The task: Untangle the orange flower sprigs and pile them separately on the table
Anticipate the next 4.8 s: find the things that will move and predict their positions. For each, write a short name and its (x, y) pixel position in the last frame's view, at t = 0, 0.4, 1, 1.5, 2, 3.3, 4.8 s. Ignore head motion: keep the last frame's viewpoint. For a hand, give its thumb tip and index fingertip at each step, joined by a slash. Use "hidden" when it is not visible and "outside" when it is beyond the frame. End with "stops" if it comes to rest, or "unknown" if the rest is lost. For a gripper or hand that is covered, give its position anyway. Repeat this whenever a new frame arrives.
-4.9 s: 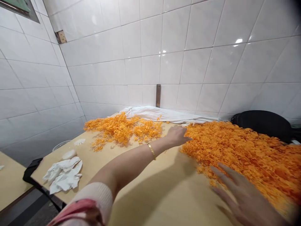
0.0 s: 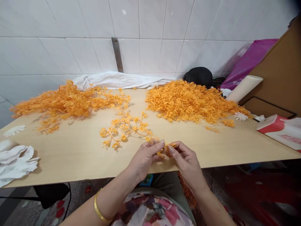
branching orange flower sprig: (134, 131) (132, 131) (129, 130) (126, 127) (128, 129) (124, 128) (124, 129)
left hand: (166, 144)/(165, 146) (159, 138)/(162, 139) (149, 131)/(153, 133) (150, 131)/(152, 134) (156, 132)/(160, 133) (155, 131)/(158, 133) (144, 136)/(144, 135)
right hand: (170, 149)/(166, 151) (164, 147)/(163, 152) (172, 142)/(169, 140) (165, 160)/(167, 170) (153, 148)/(155, 153) (175, 124)/(179, 117) (149, 129)/(152, 130)

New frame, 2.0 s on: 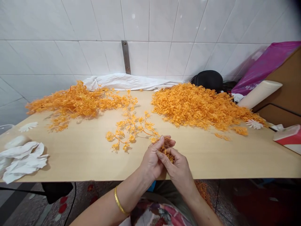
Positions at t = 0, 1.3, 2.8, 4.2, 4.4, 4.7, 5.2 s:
branching orange flower sprig: (135, 132) (131, 130) (131, 131) (135, 117) (129, 115) (129, 116) (128, 119)
left hand: (163, 137)/(167, 138) (162, 136)/(165, 138) (150, 140)/(150, 139) (149, 115)/(146, 115) (147, 114)/(142, 113) (148, 112)/(143, 115) (148, 113)/(145, 116)
right hand: (160, 153)/(162, 159) (184, 129)/(188, 122) (156, 133)/(159, 134) (150, 111)/(152, 114) (144, 111)/(146, 112) (145, 112)/(149, 117) unknown

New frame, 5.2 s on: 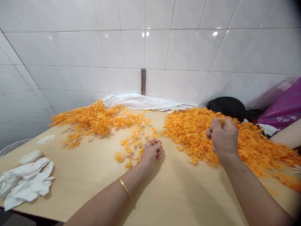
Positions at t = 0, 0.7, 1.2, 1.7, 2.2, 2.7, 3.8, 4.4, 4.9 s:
branching orange flower sprig: (139, 146) (141, 147) (146, 140) (149, 138) (150, 138) (148, 138) (144, 137) (142, 139) (137, 137)
left hand: (161, 142)/(157, 144) (157, 145)/(161, 148) (162, 145)/(160, 152) (163, 148)/(164, 155) (164, 150)/(166, 154) (156, 136)/(159, 142) (157, 139)/(153, 142) (156, 137)/(153, 143) (149, 134)/(146, 138)

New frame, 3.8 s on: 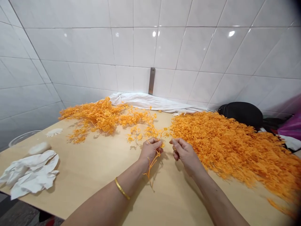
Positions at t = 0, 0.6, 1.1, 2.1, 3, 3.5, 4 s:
branching orange flower sprig: (150, 138) (149, 140) (143, 137) (152, 146) (152, 144) (154, 144) (150, 142)
left hand: (164, 141)/(160, 145) (163, 140)/(159, 145) (156, 135)/(153, 140) (172, 149)/(166, 153) (165, 145)/(161, 151) (171, 153)/(169, 156) (164, 142)/(162, 146)
right hand: (171, 141)/(171, 145) (162, 148)/(167, 156) (156, 161)/(164, 170) (189, 131)/(188, 141) (166, 151)/(171, 156) (173, 155)/(174, 158) (188, 136)/(188, 144)

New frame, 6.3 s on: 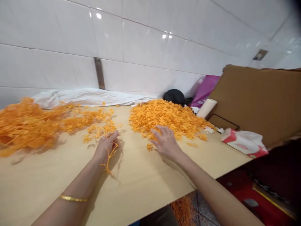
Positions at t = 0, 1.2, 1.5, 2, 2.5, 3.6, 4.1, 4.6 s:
branching orange flower sprig: hidden (113, 158) (103, 158) (98, 162) (103, 135) (101, 132) (100, 133) (93, 131)
right hand: (153, 139)/(151, 130) (140, 144)/(139, 143) (124, 164)/(115, 161) (123, 149)/(118, 150) (110, 141)/(112, 140) (115, 140)/(114, 143) (107, 147)/(106, 147) (105, 155)/(109, 162)

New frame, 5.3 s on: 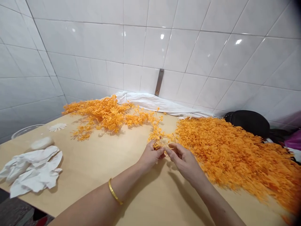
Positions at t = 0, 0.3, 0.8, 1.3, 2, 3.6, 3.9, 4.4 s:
branching orange flower sprig: (160, 138) (160, 138) (155, 134) (162, 138) (161, 139) (156, 137) (157, 138) (157, 144)
left hand: (169, 147)/(165, 141) (165, 145)/(166, 145) (156, 139)/(156, 141) (167, 155)/(166, 145) (167, 154)/(166, 151) (164, 144)/(162, 151) (163, 144)/(164, 150) (168, 143)/(169, 151)
right hand: (168, 149)/(166, 150) (166, 149)/(163, 154) (166, 156)/(165, 163) (163, 149)/(161, 150) (166, 154)/(163, 154) (169, 161)/(166, 164) (198, 158)/(196, 157) (170, 151)/(166, 154)

